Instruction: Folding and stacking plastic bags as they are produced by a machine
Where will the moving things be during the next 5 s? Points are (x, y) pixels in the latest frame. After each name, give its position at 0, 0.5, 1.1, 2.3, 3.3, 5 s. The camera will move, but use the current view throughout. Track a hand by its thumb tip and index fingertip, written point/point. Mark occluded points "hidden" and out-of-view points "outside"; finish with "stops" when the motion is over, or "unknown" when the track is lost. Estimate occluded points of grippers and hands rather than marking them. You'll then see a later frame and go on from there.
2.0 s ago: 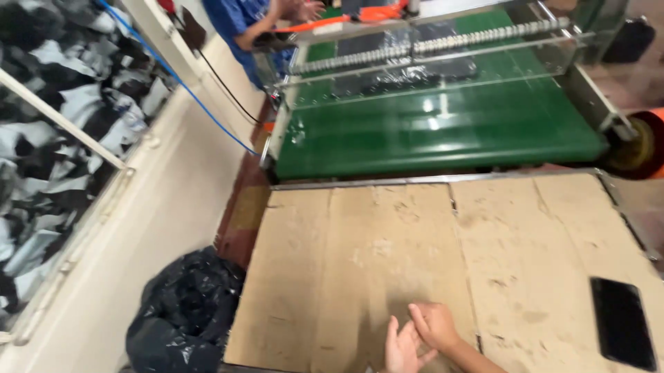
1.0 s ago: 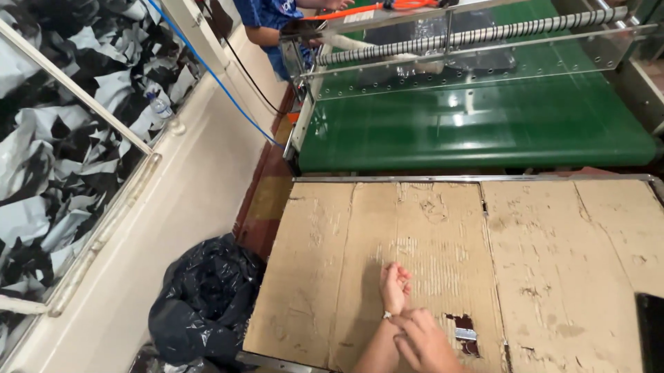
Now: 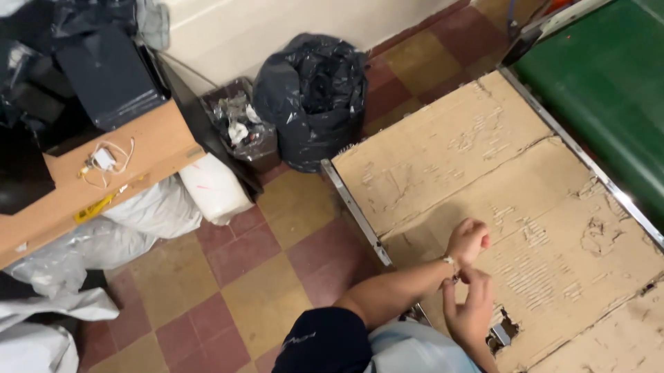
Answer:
black plastic bag stack: outside outside outside outside (566, 248) (557, 253)
left hand: (486, 231)/(486, 232) (513, 240)/(513, 237) (512, 230)/(501, 253) (627, 193)/(623, 213) (479, 188)/(481, 183) (391, 211)/(379, 217)
right hand: (448, 282)/(462, 268) (445, 284)/(451, 284) (542, 352)/(541, 350) (530, 358)/(534, 368) outside outside

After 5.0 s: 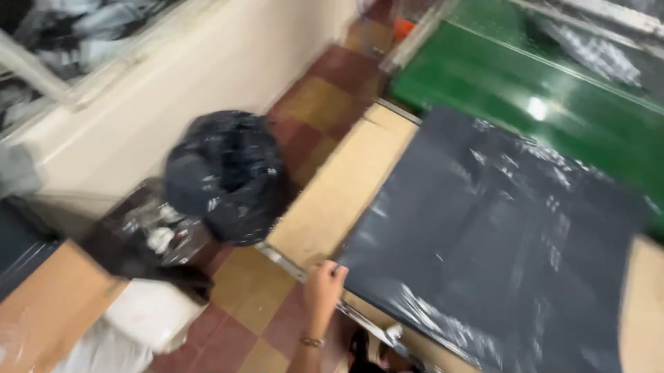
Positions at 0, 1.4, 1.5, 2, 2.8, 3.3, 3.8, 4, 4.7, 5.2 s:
black plastic bag stack: (493, 243) (459, 276) (457, 276) (454, 304) (448, 308) (472, 274) (473, 291) (474, 289) (462, 294) (458, 293)
left hand: (343, 269)/(334, 278) (519, 244)/(514, 225) (502, 218)/(500, 210) (357, 151)/(388, 154) (428, 190)/(430, 173) (442, 160)/(449, 160) (370, 253)/(369, 263) (381, 270)/(379, 265) (468, 277)/(472, 243) (442, 253)/(446, 216)
right hand: (597, 369)/(590, 350) (613, 235)/(620, 239) (618, 235)/(623, 237) (627, 317)/(621, 307) (573, 275)/(594, 256) outside outside outside (502, 295)/(536, 278) (532, 297)/(569, 284)

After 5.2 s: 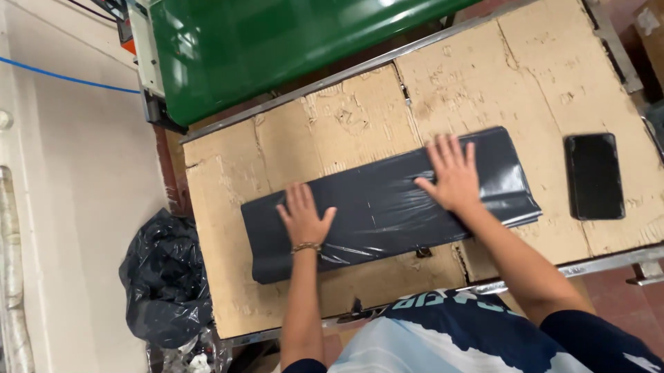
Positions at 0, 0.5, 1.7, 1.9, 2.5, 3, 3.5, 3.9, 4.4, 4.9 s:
black plastic bag stack: (389, 205) (385, 208) (447, 201) (442, 203) outside outside outside outside outside hidden
left hand: (333, 210)/(306, 185) (325, 266)/(320, 268) (390, 191)/(375, 195) (410, 175)/(397, 163) outside outside outside outside outside (538, 181)/(579, 187)
right hand: (412, 181)/(427, 141) (351, 279)/(342, 244) (462, 261)/(455, 256) (470, 259)/(465, 254) outside outside outside outside unknown

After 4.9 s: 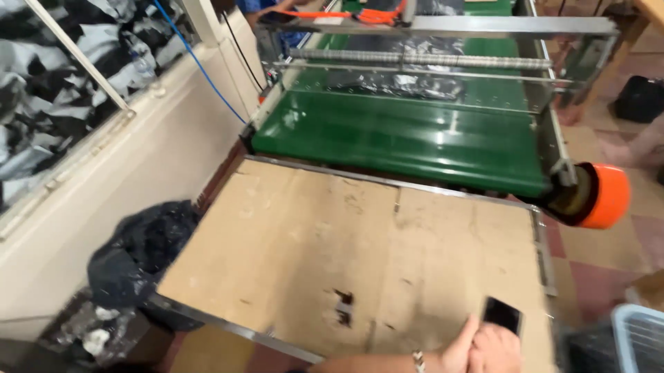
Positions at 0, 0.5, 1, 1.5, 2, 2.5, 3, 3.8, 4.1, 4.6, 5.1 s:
left hand: (456, 312)/(483, 335) (323, 293)/(332, 295) (298, 267)/(296, 261) (299, 267)/(296, 267) (300, 270)/(295, 270) (299, 269)/(294, 271) (299, 269)/(295, 270) (297, 269)/(293, 273) (296, 269)/(293, 272) (296, 269)/(293, 271) (316, 244)/(316, 246)
right hand: (481, 345)/(476, 331) (341, 302)/(354, 298) (407, 289)/(425, 274) (408, 286)/(424, 271) (406, 287)/(423, 273) stops

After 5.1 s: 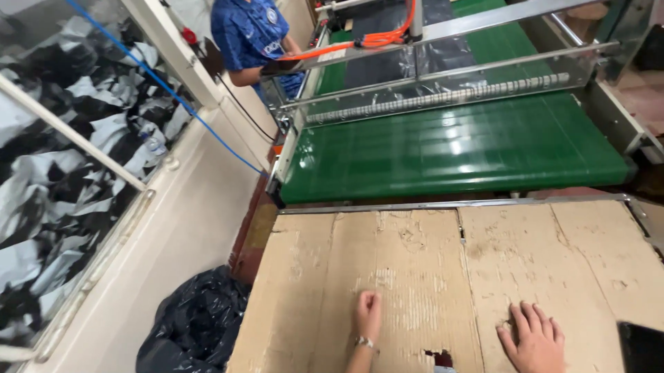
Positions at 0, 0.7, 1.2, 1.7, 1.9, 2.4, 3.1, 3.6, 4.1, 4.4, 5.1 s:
black plastic bag stack: (410, 73) (410, 73) (408, 173) (433, 320) (444, 324) (437, 262) (431, 262) (431, 269) (430, 280) (428, 265) (420, 255)
left hand: (378, 294)/(378, 296) (373, 199)/(388, 202) (367, 267)/(368, 262) outside (285, 280)/(275, 272) (322, 288)/(308, 273) (301, 347)/(297, 354) (301, 358)/(293, 363) outside outside (407, 281)/(399, 262)
right hand: (499, 329)/(514, 305) (498, 328)/(512, 308) (530, 311)/(549, 288) outside/(544, 368) outside (559, 294)/(560, 304) (574, 355)/(577, 359) (580, 368)/outside outside outside (475, 235)/(486, 218)

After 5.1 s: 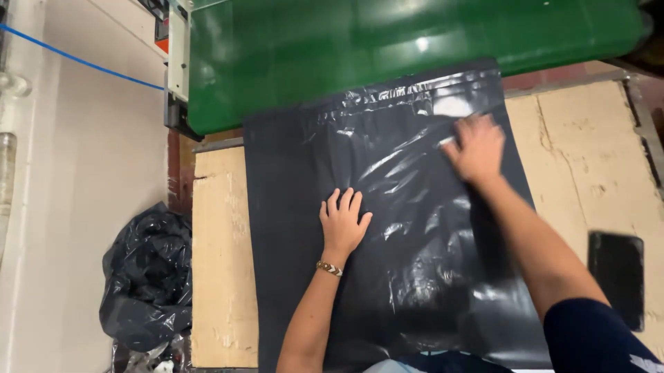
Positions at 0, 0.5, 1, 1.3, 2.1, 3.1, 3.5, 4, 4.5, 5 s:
black plastic bag stack: (389, 223) (392, 219) (405, 254) (398, 260) (402, 254) (395, 243) (396, 274) (398, 258) stops
left hand: (370, 213)/(359, 193) (348, 173)/(349, 169) (235, 182)/(280, 179) (245, 197)/(253, 201) (316, 220)/(291, 192) (252, 190)/(245, 193) (244, 271)/(242, 274) (298, 306)/(295, 294) (317, 322)/(296, 290) (315, 287)/(285, 271)
right hand: (445, 144)/(459, 121) (479, 103)/(495, 85) (527, 170)/(509, 166) (524, 180)/(507, 177) (453, 198)/(460, 160) (497, 144)/(498, 133) (518, 230)/(530, 223) (488, 303)/(491, 288) (465, 310)/(475, 287) (431, 285)/(449, 246)

